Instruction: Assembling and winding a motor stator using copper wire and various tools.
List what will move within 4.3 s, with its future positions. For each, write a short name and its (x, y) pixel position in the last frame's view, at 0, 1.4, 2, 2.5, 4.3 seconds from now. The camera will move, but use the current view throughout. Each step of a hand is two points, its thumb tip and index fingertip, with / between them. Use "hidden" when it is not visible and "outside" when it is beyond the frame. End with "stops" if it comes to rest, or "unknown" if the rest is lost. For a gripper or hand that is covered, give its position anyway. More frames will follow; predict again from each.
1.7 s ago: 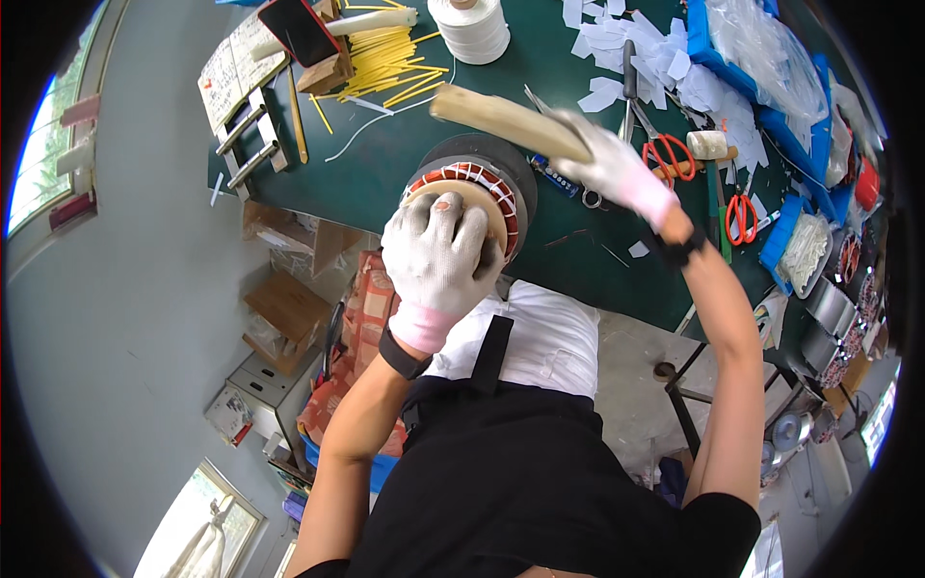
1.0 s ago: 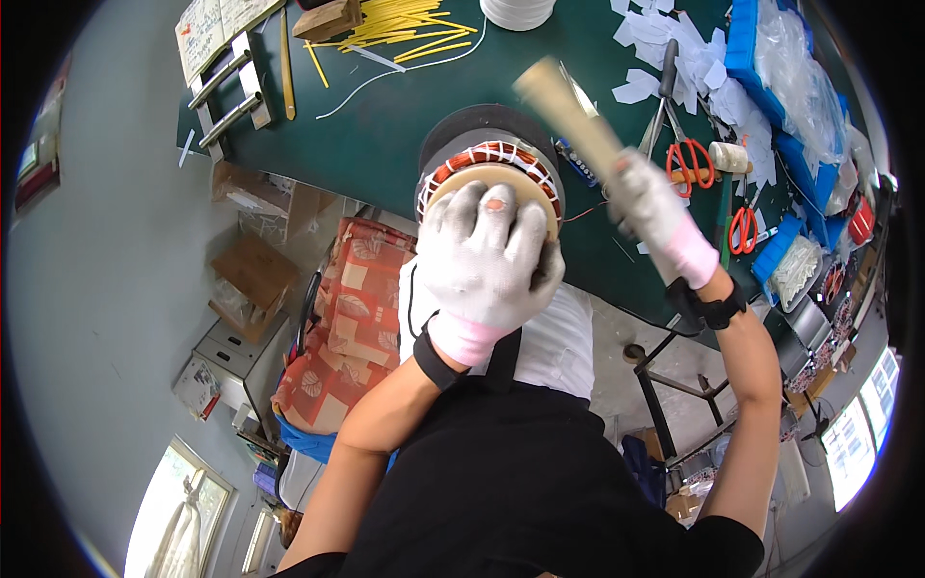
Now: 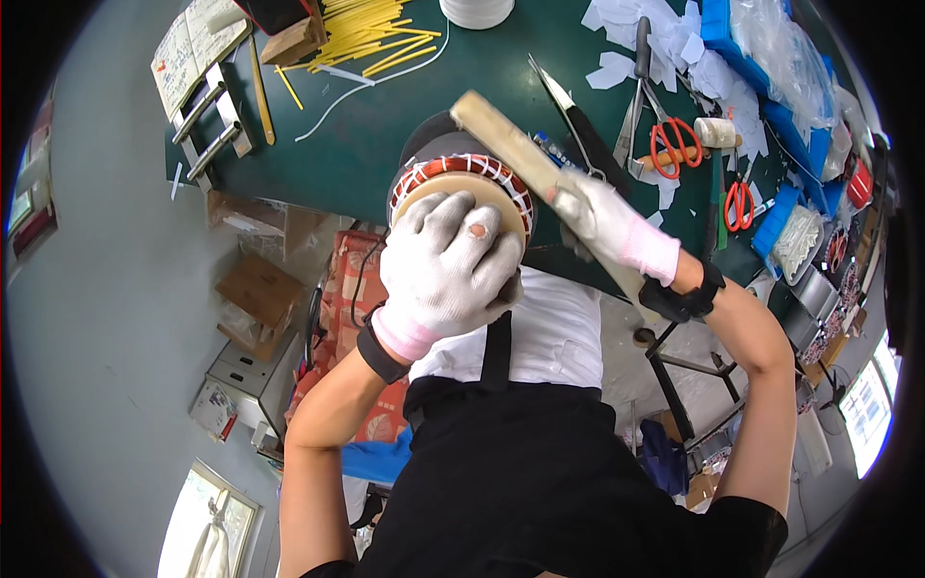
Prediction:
long pale wooden stick: (556, 195) (469, 104) (446, 78) (557, 189) (595, 236)
round tan shaping block: (457, 228) (461, 229) (468, 227) (455, 226) (469, 198)
left hand: (498, 266)/(510, 241) (485, 303)/(507, 276) (479, 307)/(501, 283) (481, 285)/(500, 267) (487, 225)/(511, 204)
right hand: (545, 195)/(549, 184) (495, 128)/(527, 137) (448, 124)/(485, 107) (564, 191)/(569, 204) (549, 219)/(550, 207)

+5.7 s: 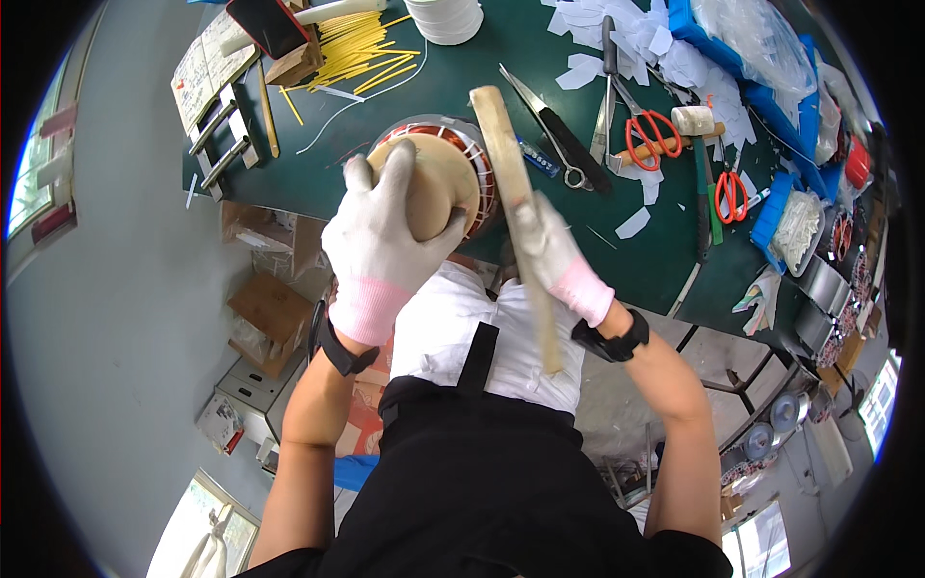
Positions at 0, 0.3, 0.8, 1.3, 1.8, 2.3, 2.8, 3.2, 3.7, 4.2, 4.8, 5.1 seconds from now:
long pale wooden stick: (520, 217) (658, 189) (671, 221) (664, 116) stops
round tan shaping block: (419, 191) (385, 170) (555, 27) (536, 19) stops
motor stator with copper windings: (441, 176) (441, 176) (441, 176) (441, 176) (451, 174) (460, 171) (465, 174) (411, 151) (389, 148) (447, 178) (422, 202) (429, 187)
left hand: (451, 216)/(406, 145) (389, 180)/(346, 93) (561, 36)/(580, 4) (346, 256)/(336, 233) (500, 259)/(483, 232) (513, 216)/(500, 200) (507, 235)/(491, 210) (463, 183)/(441, 181) (368, 202)/(380, 182) (439, 234)/(442, 218) (382, 210)/(386, 176) (456, 238)/(450, 198)
right hand: (509, 203)/(516, 204) (650, 177)/(636, 182) (655, 222)/(671, 217) (660, 129)/(670, 106) (539, 194)/(530, 175) (535, 193)/(521, 186) (533, 221)/(521, 200) (524, 170)/(524, 159) (424, 89)/(441, 105) (450, 251)/(447, 228) (511, 163)/(503, 161) (533, 111)/(513, 102)

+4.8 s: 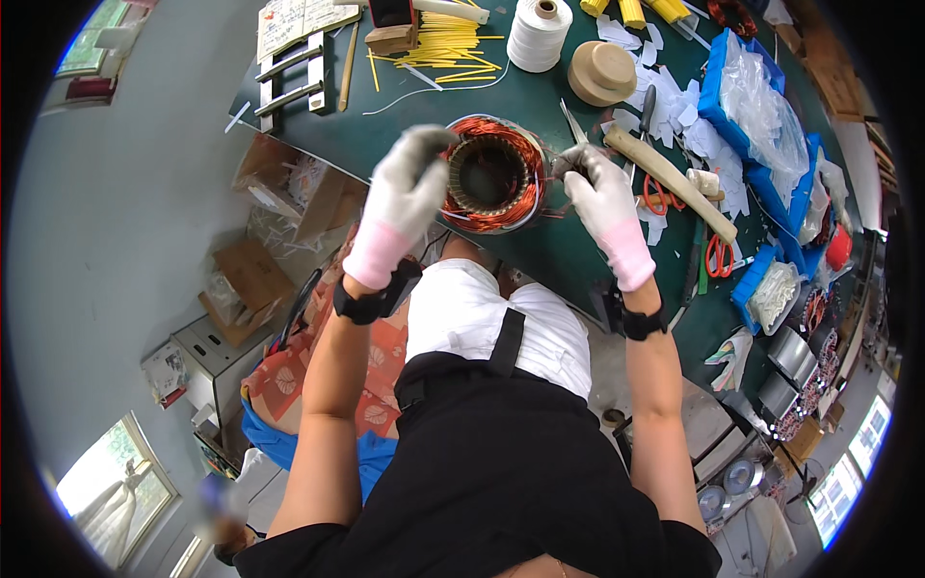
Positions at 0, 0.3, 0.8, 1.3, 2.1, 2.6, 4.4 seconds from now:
long pale wooden stick: (675, 179) (675, 179) (675, 179) (675, 179) (662, 173) (657, 191) (657, 191)
dark green rod: (695, 251) (695, 251) (695, 251) (695, 251) (705, 234) (709, 227) hidden
left hand: (454, 169)/(468, 143) (498, 221)/(501, 187) (260, 203)/(265, 166) (415, 149)/(428, 135) (557, 199)/(521, 150) (497, 225)/(504, 185) (482, 194)/(484, 180)
right hand: (564, 170)/(557, 167) (604, 126)/(589, 118) (530, 196)/(556, 144) (614, 220)/(608, 226) (677, 229)/(695, 214) (696, 247)/(708, 235) (658, 120)/(656, 116)

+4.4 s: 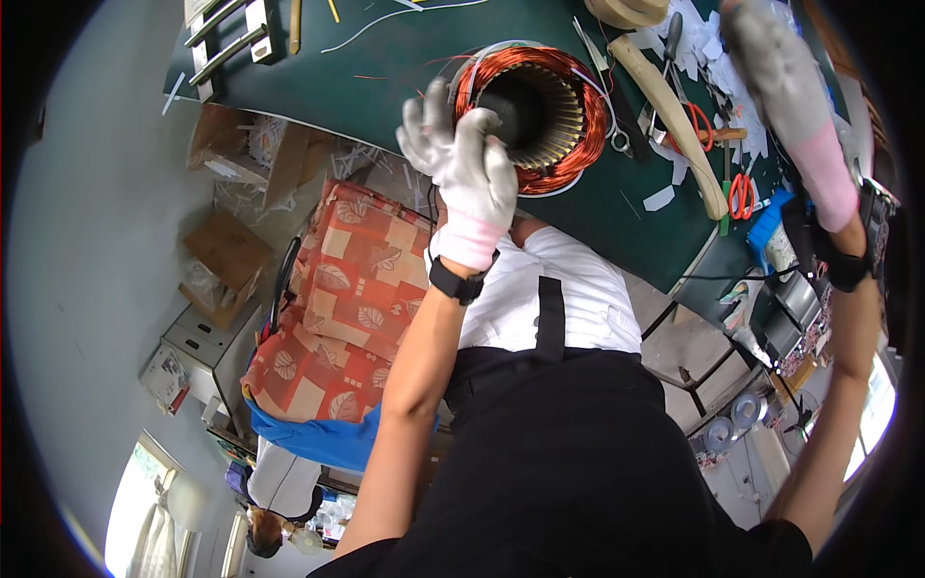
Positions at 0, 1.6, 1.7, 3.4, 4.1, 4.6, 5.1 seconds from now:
motor stator with copper windings: (526, 121) (569, 107) (524, 110) stops
chair with orange patterned cushion: (340, 303) (340, 303) (340, 303) (340, 303) (317, 297) (453, 328) (438, 331)
left hand: (501, 133)/(500, 114) (514, 91)/(530, 70) (495, 96)/(511, 75) outside (357, 334)/(372, 310) (268, 271)/(291, 262) (273, 143)/(292, 139)
right hand: (725, 65)/(716, 58) (698, 111)/(707, 89) (691, 72)/(692, 56) outside/(644, 0) (541, 363)/(556, 356) (551, 485)/(557, 485) (476, 329)/(460, 342)

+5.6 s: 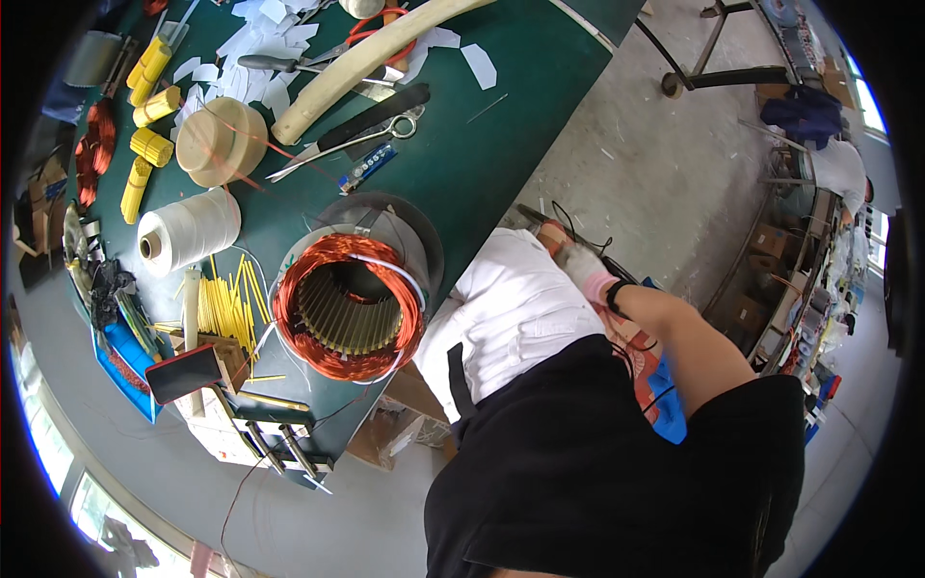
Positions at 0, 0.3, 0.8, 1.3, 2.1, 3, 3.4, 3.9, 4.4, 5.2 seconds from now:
long pale wooden stick: (376, 51) (376, 51) (376, 51) (376, 51) (376, 51) (376, 51) (363, 53) outside (303, 128) (304, 158)
motor stator with copper windings: (350, 303) (350, 303) (350, 303) (350, 303) (350, 303) (333, 347) (329, 347) (329, 347) (332, 337) (326, 337)
chair with orange patterned cushion: (614, 325) (599, 309) (523, 337) stops
left hand: (360, 488)/(362, 473) (343, 505)/(341, 492) (363, 483)/(359, 475) (357, 406)/(332, 388) (193, 553)/(151, 528) (316, 385)/(316, 359) (261, 380)/(251, 311) (343, 558)/(289, 562) (386, 348)/(344, 343) (371, 347)/(354, 351)
right hand: (565, 268)/(563, 259) (590, 301)/(596, 293) (670, 134)/(680, 120) (390, 211)/(365, 180) (525, 104)/(466, 89) (364, 203)/(351, 203) (404, 30)/(381, 11) (415, 14)/outside (331, 98)/(326, 80) outside

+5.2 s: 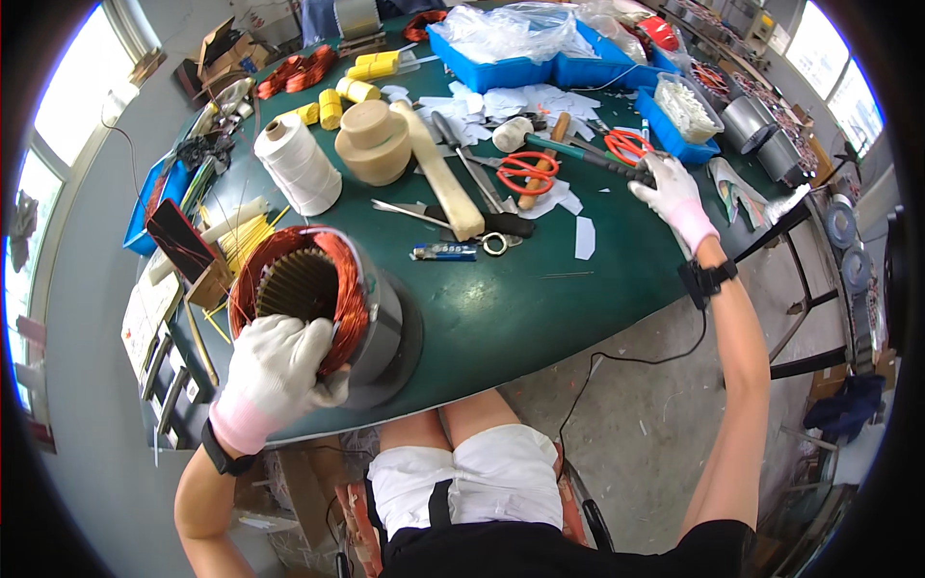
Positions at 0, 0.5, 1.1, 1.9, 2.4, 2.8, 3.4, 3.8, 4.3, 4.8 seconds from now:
long pale wooden stick: (437, 171) (436, 176) (458, 154) stops
motor stator with copper windings: (314, 306) (305, 304) (302, 311) (325, 285) (328, 285) (316, 287) (312, 291) (317, 298) (311, 292) (305, 298)
long metal tool with ring handle: (441, 224) (441, 224) (440, 212) (459, 412) (437, 415) (529, 358) (437, 419) (481, 387) (495, 368) (486, 328)
left hand: (332, 368)/(319, 346) (378, 322)/(348, 315) (362, 354)/(363, 312) (240, 241)/(263, 221) (259, 272)/(270, 249) (250, 224)/(266, 189) (247, 282)/(250, 231) (250, 276)/(262, 269) (252, 268)/(268, 214) (246, 272)/(259, 227)
right hand: (634, 186)/(641, 168) (470, 234)/(461, 194) (479, 229)/(487, 219) (554, 405)/(512, 401) (531, 403)/(497, 389) (596, 371)/(581, 351) (534, 381)/(484, 372) (557, 371)/(523, 359) (564, 344)/(538, 333) (545, 320)/(528, 309)

